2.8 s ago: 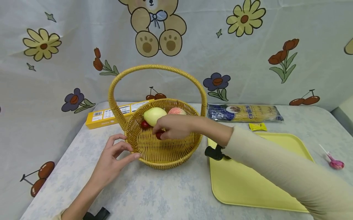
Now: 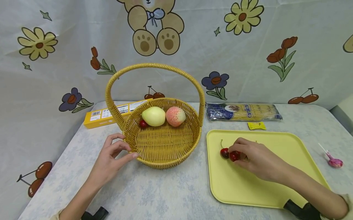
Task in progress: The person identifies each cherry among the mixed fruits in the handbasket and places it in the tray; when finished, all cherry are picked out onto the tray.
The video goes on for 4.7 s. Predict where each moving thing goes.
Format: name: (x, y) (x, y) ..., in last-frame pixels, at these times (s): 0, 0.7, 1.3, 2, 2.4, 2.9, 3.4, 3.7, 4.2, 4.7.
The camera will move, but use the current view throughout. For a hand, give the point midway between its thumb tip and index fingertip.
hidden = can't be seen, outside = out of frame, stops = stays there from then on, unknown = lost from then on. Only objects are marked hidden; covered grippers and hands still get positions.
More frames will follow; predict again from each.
dark red cherry: (234, 156) (233, 161) (230, 162) stops
right hand: (233, 160) (232, 165) (232, 164) (209, 146) (171, 138) (142, 135) (140, 138) (143, 140) (150, 142) (146, 137)

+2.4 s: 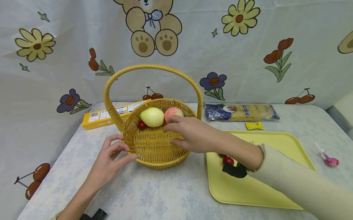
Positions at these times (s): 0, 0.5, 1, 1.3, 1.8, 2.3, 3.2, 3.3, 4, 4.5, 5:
dark red cherry: (142, 125) (142, 125) hidden hidden hidden (144, 131) (162, 134) (167, 134) (209, 143) (241, 149) (257, 154)
right hand: (169, 138) (141, 136) (139, 139) (142, 141) (149, 143) (145, 138) (159, 140) (163, 139) (208, 145) (240, 151) (256, 158)

